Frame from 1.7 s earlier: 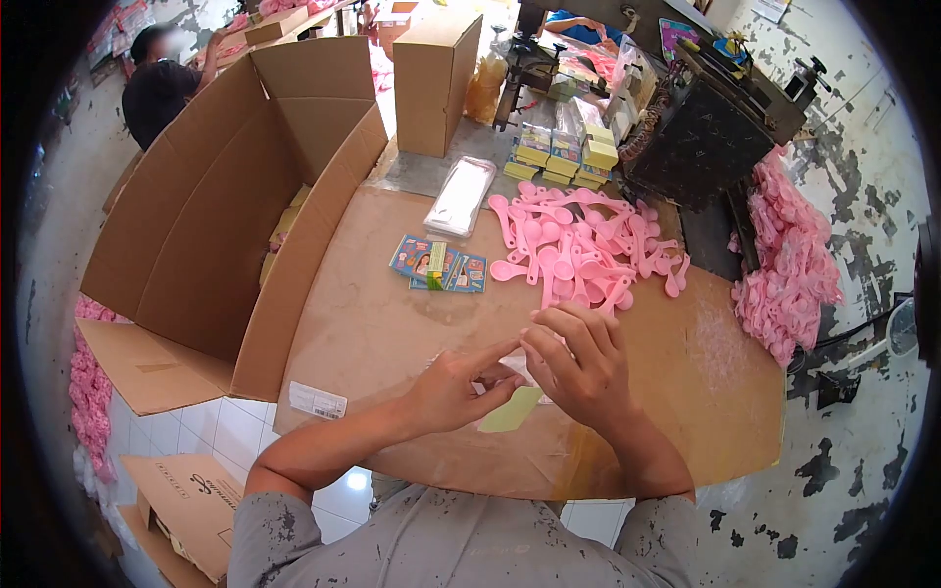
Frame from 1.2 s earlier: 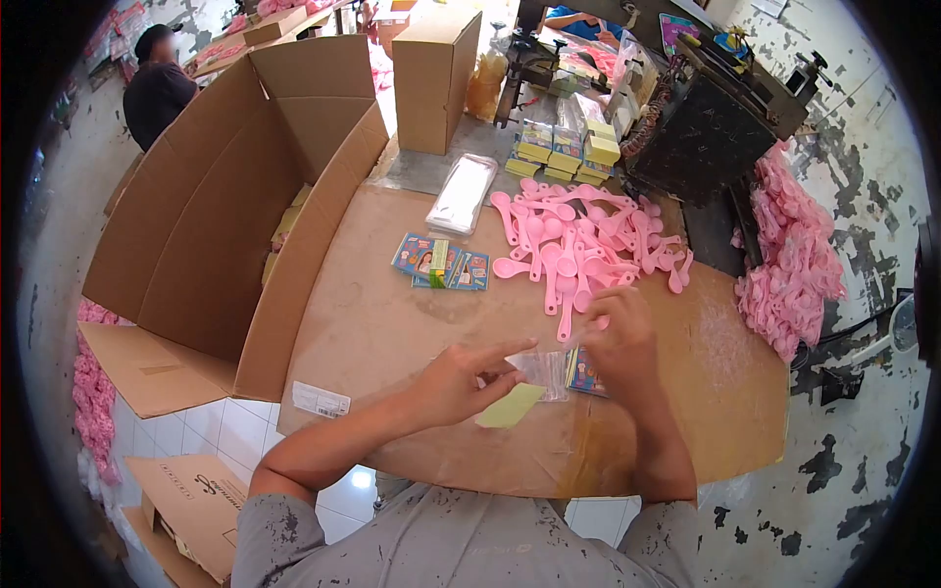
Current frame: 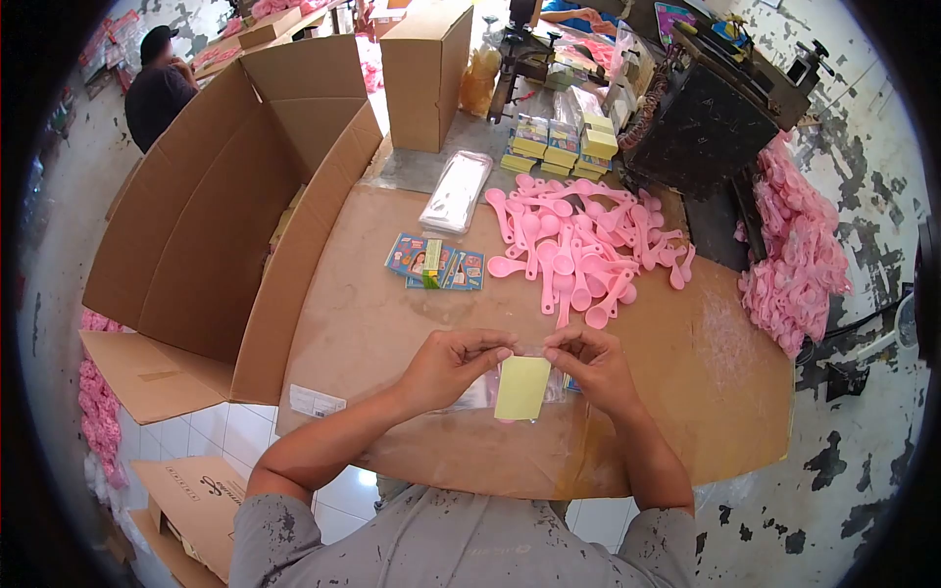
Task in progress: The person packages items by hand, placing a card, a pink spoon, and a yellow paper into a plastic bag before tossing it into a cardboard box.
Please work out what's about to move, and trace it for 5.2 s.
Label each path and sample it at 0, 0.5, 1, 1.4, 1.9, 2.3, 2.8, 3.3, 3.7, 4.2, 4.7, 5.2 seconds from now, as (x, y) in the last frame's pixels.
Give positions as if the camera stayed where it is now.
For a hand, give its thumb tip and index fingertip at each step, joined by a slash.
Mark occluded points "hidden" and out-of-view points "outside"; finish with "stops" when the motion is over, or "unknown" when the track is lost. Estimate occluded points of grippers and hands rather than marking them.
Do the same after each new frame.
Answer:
clear bag packed with card and spoon: (522, 387) (527, 383) (526, 379) (451, 272) hidden hidden hidden hidden hidden hidden hidden hidden
left hand: (502, 356)/(514, 342) (504, 357)/(514, 348) (502, 353)/(512, 338) (430, 286)/(443, 264) outside outside outside (467, 434)/(471, 448) (468, 396)/(485, 419) outside outside (524, 460)/(510, 459)
right hand: (549, 356)/(545, 344) (562, 365)/(549, 356) (546, 374)/(539, 344) (570, 368)/(564, 341) (610, 344)/(605, 332) (608, 347)/(602, 334) stops

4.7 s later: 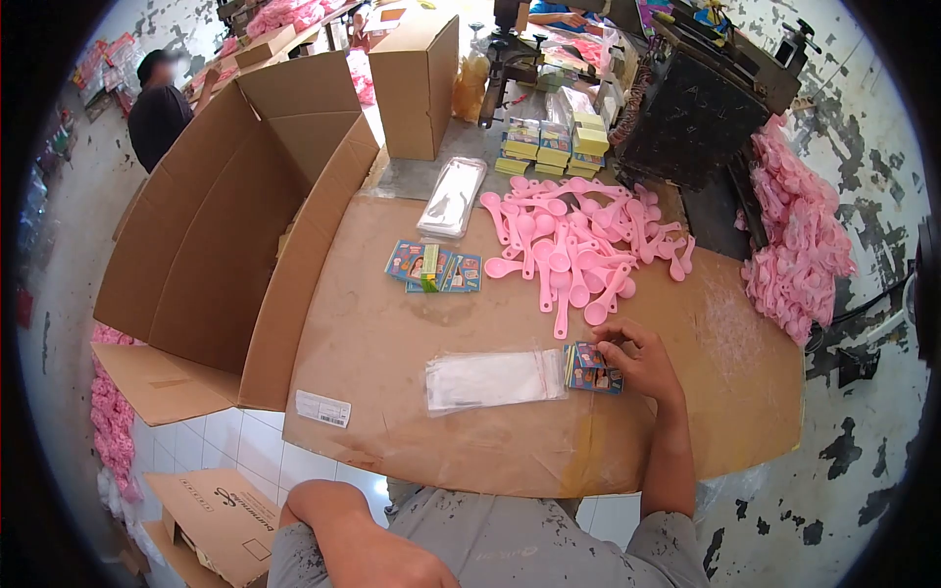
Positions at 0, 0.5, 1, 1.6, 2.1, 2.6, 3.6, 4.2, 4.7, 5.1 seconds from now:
clear plastic bag: (494, 379) (494, 379) (494, 379) (517, 368) (515, 373) (508, 366) (486, 366) (505, 376) (514, 370) (494, 351)
blue picture card with yellow back: (594, 366) (598, 361) (599, 355) (602, 355) (593, 344) (577, 345) (568, 332) (565, 339) (514, 373) (504, 352)
left hand: outside (514, 451)/(502, 451) (504, 324)/(515, 340) (509, 361)/(506, 349) (510, 359)/(506, 344) (503, 351)/(501, 336) (508, 338)/(513, 329) (528, 346)/(531, 342) (520, 360)/(526, 349) (513, 343)/(520, 330)
right hand: (602, 347)/(598, 334) (603, 346)/(601, 330) (609, 344)/(608, 326) (612, 353)/(615, 335) (610, 339)/(612, 330) (590, 353)/(587, 330) (588, 339)/(594, 315) (594, 334)/(586, 309) (547, 354)/(544, 330) (623, 268)/(623, 256)

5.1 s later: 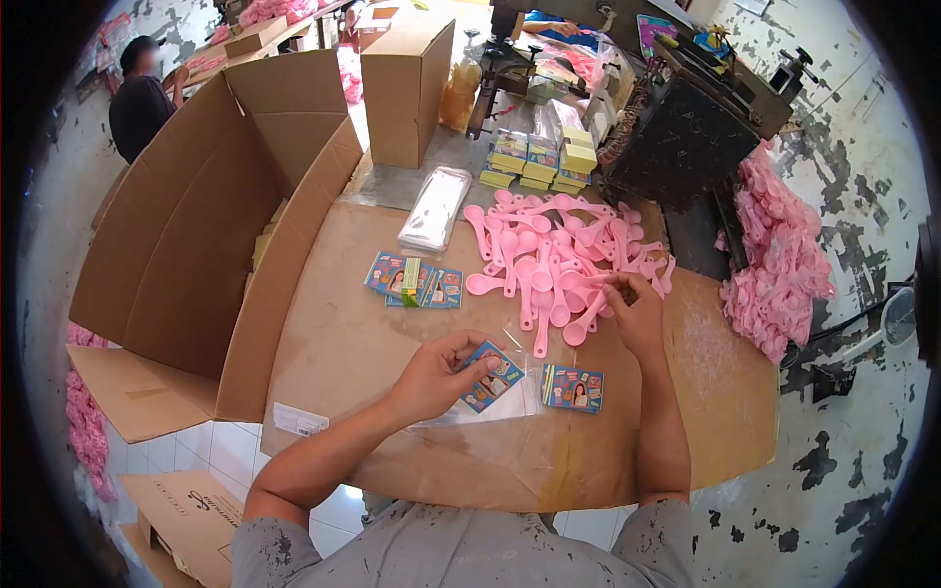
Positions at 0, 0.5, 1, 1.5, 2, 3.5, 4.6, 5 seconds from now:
clear plastic bag: (482, 381) (486, 386) (489, 395) (481, 416) (500, 395) (492, 397) (504, 390) (509, 384)
blue picture card with yellow back: (488, 376) (490, 383) (489, 395) (478, 425) hidden (492, 398) (504, 392) (509, 385)
pink plastic spoon: (587, 316) (552, 333) (522, 367) (477, 421) (511, 396) hidden (508, 365) (509, 358)
left hand: (496, 365)/(502, 351) (500, 375)/(504, 353) (502, 378)/(511, 366) (507, 380)/(521, 373) (498, 388)/(518, 347) (497, 371)/(501, 349) (492, 357)/(501, 348) (489, 361)/(497, 347)
right hand: (605, 289)/(606, 277) (595, 301)/(590, 288) (552, 343)/(550, 328) (537, 385)/(526, 372) (540, 375)/(528, 356) (720, 348)/(724, 319) (589, 360)/(583, 334) (535, 364)/(528, 352)

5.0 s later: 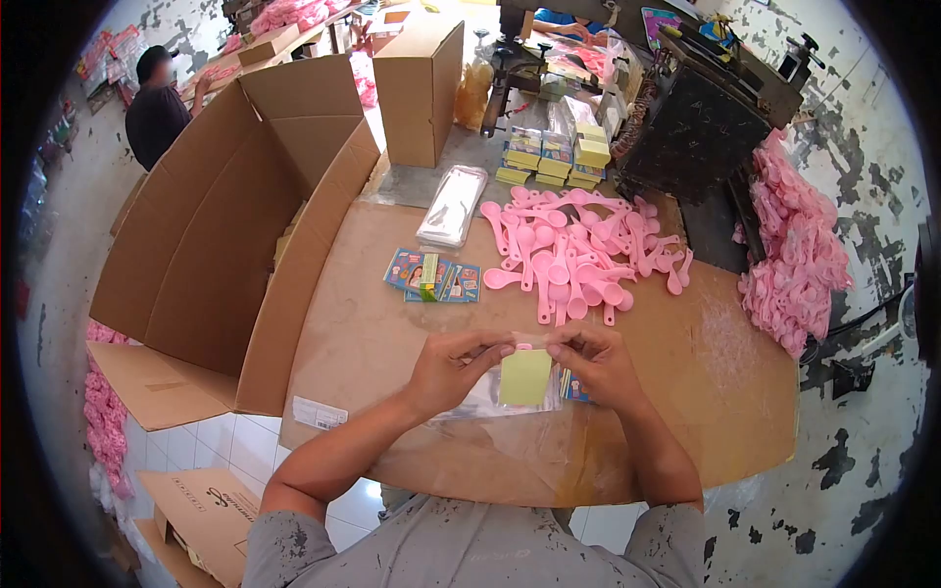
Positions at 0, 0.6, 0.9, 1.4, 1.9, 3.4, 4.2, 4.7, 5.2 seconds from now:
clear plastic bag: (525, 375) (530, 379) (527, 372) (435, 261) hidden hidden hidden hidden hidden
blue picture card with yellow back: (525, 376) (530, 381) (527, 372) (432, 258) hidden hidden hidden hidden hidden
pink plastic spoon: (523, 347) (529, 349) (515, 325) (486, 278) hidden hidden hidden hidden hidden
clear plastic bag: (479, 397) (479, 397) (479, 397) (479, 397) (509, 392) (495, 392) (498, 390) (488, 404) (501, 378)
blue picture card with yellow back: (575, 387) (575, 387) (575, 387) (575, 387) (595, 380) (495, 389) (498, 389) (482, 416) (483, 415)
pink plastic spoon: hidden hidden hidden hidden hidden (581, 296) (538, 333) (487, 407) (530, 360)
left hand: (505, 352)/(513, 338) (505, 361)/(515, 347) (505, 350)/(510, 330) (443, 297)/(446, 276) (504, 428)/(506, 414) (512, 365)/(521, 346) (512, 362)/(521, 354) (516, 370)/(529, 360) (512, 385)/(526, 345)
right hand: (550, 355)/(544, 343) (552, 358)/(545, 350) (543, 360)/(538, 334) (584, 348)/(580, 320) (611, 382)/(613, 359) (573, 297)/(580, 288) (544, 327)/(562, 276) (537, 366)/(529, 354) (552, 351)/(548, 335)

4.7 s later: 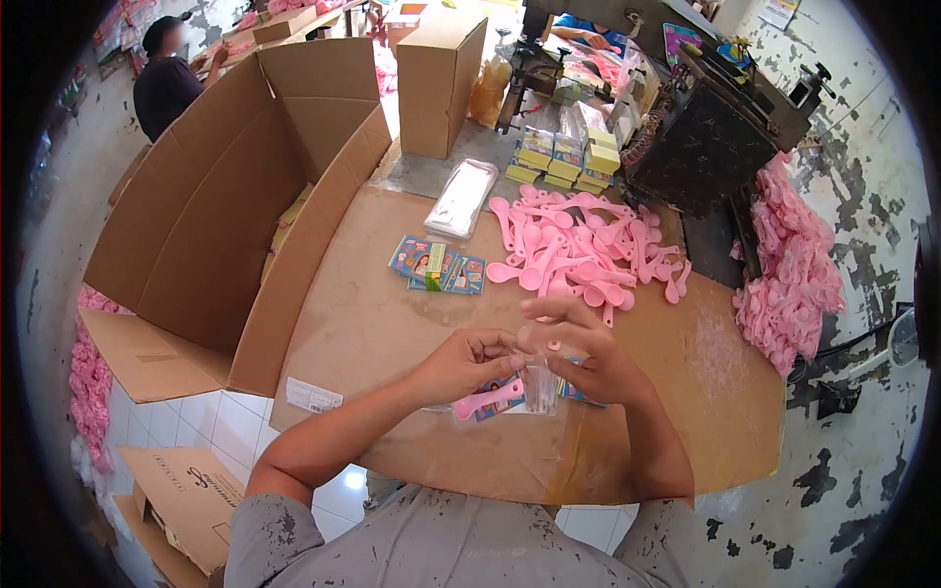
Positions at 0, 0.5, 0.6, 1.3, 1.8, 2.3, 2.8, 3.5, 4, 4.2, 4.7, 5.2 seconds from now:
clear plastic bag: (493, 394) (513, 366) (515, 367) (508, 389) (513, 383) (518, 375) (522, 369) (534, 373) (535, 359) (493, 305) hidden hidden
blue picture card with yellow back: (494, 403) (497, 401) (497, 400) (501, 397) (515, 383) (522, 374) (525, 367) (540, 373) (541, 360) (500, 305) hidden hidden
pink plastic spoon: (488, 398) (538, 352) (525, 353) hidden hidden hidden hidden hidden hidden (521, 351) (286, 222) (286, 222)
clear plastic bag: (538, 394) (538, 394) (538, 394) (538, 394) (538, 394) (538, 394) (538, 394) (538, 394) (538, 394) (538, 394) (538, 394) (508, 380)
blue picture card with yellow back: (572, 390) (572, 390) (572, 390) (572, 390) (572, 390) (572, 390) (572, 390) (572, 390) (572, 390) (572, 390) (572, 390) (604, 371)
left hand: (519, 363)/(532, 354) (516, 377)/(533, 338) (520, 368)/(534, 334) (512, 372)/(528, 332) (512, 356)/(524, 325) (511, 349)/(518, 339) (509, 341)/(519, 333) (510, 346)/(521, 337) (518, 357)/(526, 332) (468, 314)/(473, 301) (498, 364)/(498, 335) (494, 371)/(498, 353)
right hand: (543, 359)/(536, 347) (561, 344)/(559, 327) (559, 342)/(557, 324) (544, 332)/(544, 316) (727, 334)/(726, 320) (605, 361)/(604, 333) (548, 348)/(543, 338) (558, 355)/(551, 342) (553, 364)/(549, 324) (588, 344)/(586, 315) (611, 370)/(611, 350) (613, 367)/(613, 359)

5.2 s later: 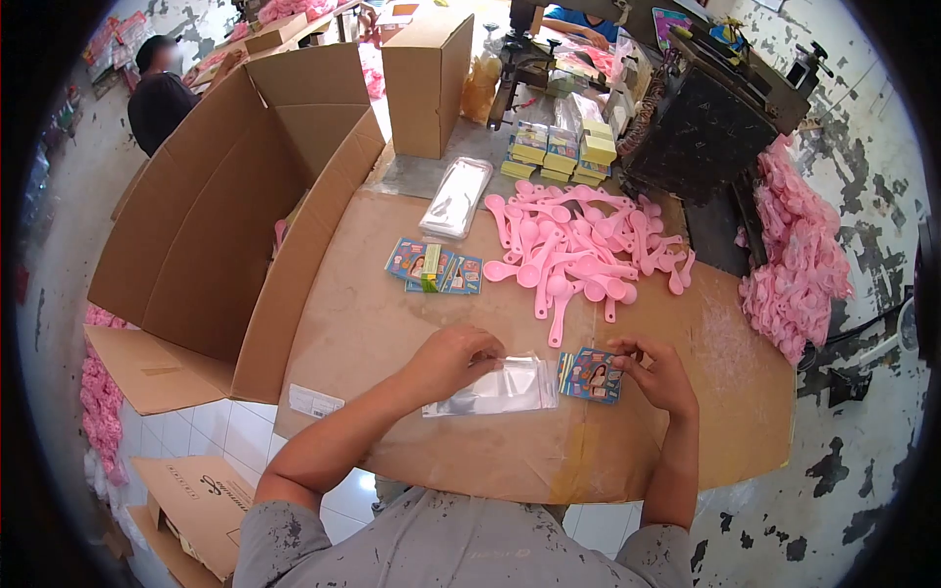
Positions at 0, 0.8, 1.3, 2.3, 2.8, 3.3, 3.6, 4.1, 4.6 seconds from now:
clear plastic bag: (493, 385) (491, 383) (480, 350) (484, 375) (499, 384) (484, 377) (479, 374) (480, 382) (470, 402)
blue picture card with yellow back: (594, 373) (519, 424) (517, 424) (537, 343) (531, 364) (495, 363) (486, 360) (482, 370) (463, 413)
pink plastic spoon: hidden hidden hidden hidden hidden hidden (622, 273) (548, 334) (483, 394)
left hand: (493, 371)/(497, 353) (499, 376)/(503, 363) (478, 341)/(498, 311) (509, 357)/(511, 317) (516, 371)/(524, 338) (507, 349)/(514, 327) (505, 347)/(513, 324) (508, 350)/(518, 334) (510, 362)/(527, 347)
right hand: (615, 363)/(614, 355) (547, 413)/(540, 407) (539, 411)/(537, 402) (568, 326)/(564, 312) (542, 349)/(541, 331) (569, 334)/(563, 308) (630, 273)/(627, 261) (588, 310)/(583, 302) (544, 350)/(533, 332)

